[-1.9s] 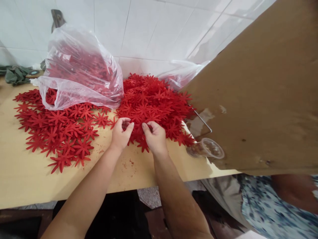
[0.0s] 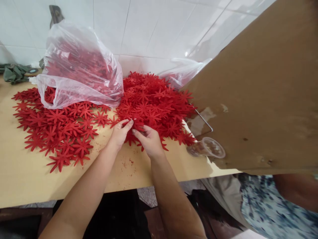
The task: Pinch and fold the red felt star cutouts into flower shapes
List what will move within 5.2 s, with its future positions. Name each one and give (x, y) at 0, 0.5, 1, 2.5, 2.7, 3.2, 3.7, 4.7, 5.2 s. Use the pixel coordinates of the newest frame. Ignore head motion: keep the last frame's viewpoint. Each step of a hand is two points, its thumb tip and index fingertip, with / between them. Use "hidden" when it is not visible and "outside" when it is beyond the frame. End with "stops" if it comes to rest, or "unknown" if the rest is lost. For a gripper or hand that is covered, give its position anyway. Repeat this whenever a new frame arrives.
small stack of red felt star cutouts: (133, 124) (111, 113) (123, 119) (133, 125) (129, 123) (130, 124) (120, 118) (131, 123) (133, 123)
red felt star cutout: hidden hidden hidden (147, 122) (152, 112) hidden hidden hidden hidden
left hand: (136, 121)/(133, 122) (114, 112)/(113, 115) (126, 120)/(126, 115) (140, 125)/(136, 125) (139, 124)/(136, 124) (139, 124)/(136, 123) (128, 117)/(124, 118) (135, 129)/(133, 116) (137, 126)/(134, 118)
right hand: (132, 130)/(133, 126) (143, 127)/(143, 131) (143, 128)/(145, 127) (151, 120)/(151, 129) (155, 111)/(161, 124) (141, 118)/(133, 125) (152, 112)/(152, 118) (134, 122)/(136, 125) (136, 120)/(140, 127)

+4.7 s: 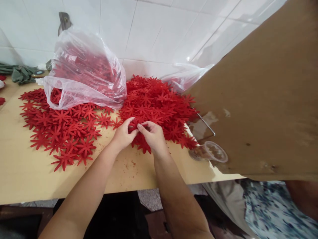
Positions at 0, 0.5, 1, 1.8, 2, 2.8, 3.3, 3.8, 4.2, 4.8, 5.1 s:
small stack of red felt star cutouts: (135, 125) (136, 125) (135, 124) (127, 122) (128, 122) (133, 125) (137, 125) (140, 126) (136, 125) (134, 123) (139, 125)
left hand: (138, 131)/(136, 118) (141, 128)/(137, 120) (134, 123)/(130, 123) (130, 123)/(127, 121) (132, 124)/(129, 121) (136, 127)/(134, 124) (140, 130)/(137, 128) (145, 128)/(141, 127) (137, 123)/(131, 124) (142, 127)/(135, 127) (142, 127)/(137, 127)
right hand: (137, 124)/(139, 127) (140, 122)/(143, 130) (138, 127)/(139, 129) (149, 123)/(152, 123) (151, 122)/(154, 122) (153, 119)/(150, 128) (150, 121)/(150, 123) (147, 123)/(144, 131) (146, 124)/(146, 127) (152, 123)/(156, 115) (146, 124)/(145, 123)

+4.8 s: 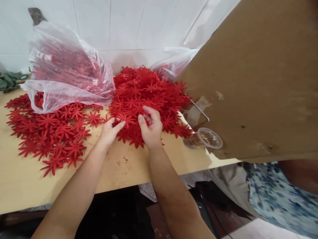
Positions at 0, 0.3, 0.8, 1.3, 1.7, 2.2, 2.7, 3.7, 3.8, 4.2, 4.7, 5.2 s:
small stack of red felt star cutouts: (121, 120) (126, 121) (124, 123) (122, 124) (122, 124) (125, 123) (127, 122) (120, 118) (106, 112) (120, 121) (126, 124) (126, 122)
left hand: (128, 123)/(122, 123) (128, 123)/(125, 124) (124, 123)/(124, 125) (120, 120)/(117, 126) (120, 122)/(115, 129) (122, 121)/(121, 129) (130, 125)/(128, 120) (118, 116)/(116, 119) (109, 113)/(106, 118) (123, 120)/(120, 124) (124, 122)/(120, 128) (122, 119)/(122, 126)
right hand: (138, 118)/(142, 108) (133, 120)/(133, 118) (133, 120)/(130, 117) (124, 125)/(123, 122) (121, 125)/(121, 125) (128, 122)/(128, 120) (131, 120)/(131, 124) (133, 120)/(134, 125) (138, 117)/(139, 121) (140, 116)/(143, 115) (126, 125)/(125, 125) (132, 119)/(137, 129)

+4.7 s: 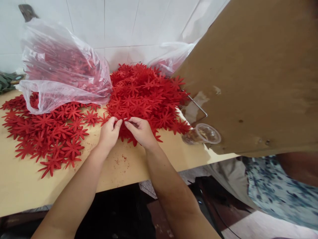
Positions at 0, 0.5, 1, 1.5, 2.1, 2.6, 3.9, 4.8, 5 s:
small stack of red felt star cutouts: (123, 121) (123, 120) (123, 118) (104, 112) (118, 120) (123, 119) (105, 112) (124, 120) (125, 119)
left hand: (121, 120)/(118, 126) (119, 117)/(120, 124) (125, 118)/(122, 119) (107, 111)/(105, 117) (124, 121)/(121, 121) (121, 119)/(123, 116) (108, 112)/(105, 117) (125, 124)/(124, 119) (126, 123)/(123, 118)
right hand: (123, 123)/(122, 123) (129, 117)/(134, 126) (126, 123)/(124, 124) (131, 118)/(132, 120) (138, 114)/(147, 104) (124, 121)/(124, 120) (129, 118)/(131, 118) (128, 118)/(127, 120) (132, 115)/(138, 126)

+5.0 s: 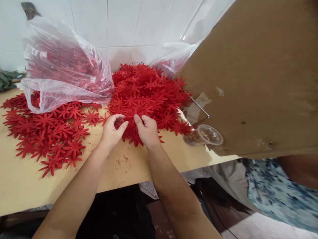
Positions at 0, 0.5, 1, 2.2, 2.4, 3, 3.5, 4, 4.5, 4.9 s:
small stack of red felt star cutouts: (127, 119) (121, 118) (120, 120) (127, 120) (126, 121) (109, 114) (117, 119) (128, 119) (107, 112) hidden
left hand: (128, 123)/(125, 118) (116, 114)/(115, 116) (125, 120)/(123, 120) (131, 122)/(127, 120) (131, 122)/(125, 121) (114, 114)/(111, 116) (120, 118)/(119, 122) (130, 123)/(126, 121) (113, 113)/(109, 111) (123, 125)/(124, 113)
right hand: (134, 115)/(140, 126) (129, 120)/(131, 125) (133, 118)/(134, 111) (128, 119)/(133, 127) (127, 121)/(130, 126) (139, 113)/(140, 119) (135, 115)/(138, 117) (129, 119)/(132, 126) (152, 108)/(151, 110) (138, 117)/(132, 118)

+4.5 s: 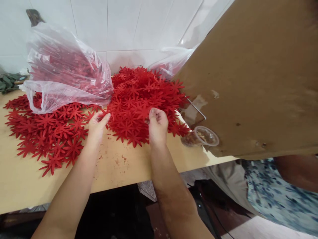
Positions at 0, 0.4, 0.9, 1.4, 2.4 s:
large heap of red felt star cutouts: (144, 104) (144, 104) (144, 104) (139, 101) (140, 97)
left hand: (112, 115)/(108, 112) (122, 126)/(123, 114) (111, 129)/(116, 119) (120, 133)/(126, 123) (120, 133)/(126, 124)
right hand: (150, 110)/(149, 111) (136, 118)/(131, 119) (133, 120)/(131, 116) (125, 129)/(129, 118) (131, 80)/(141, 64)

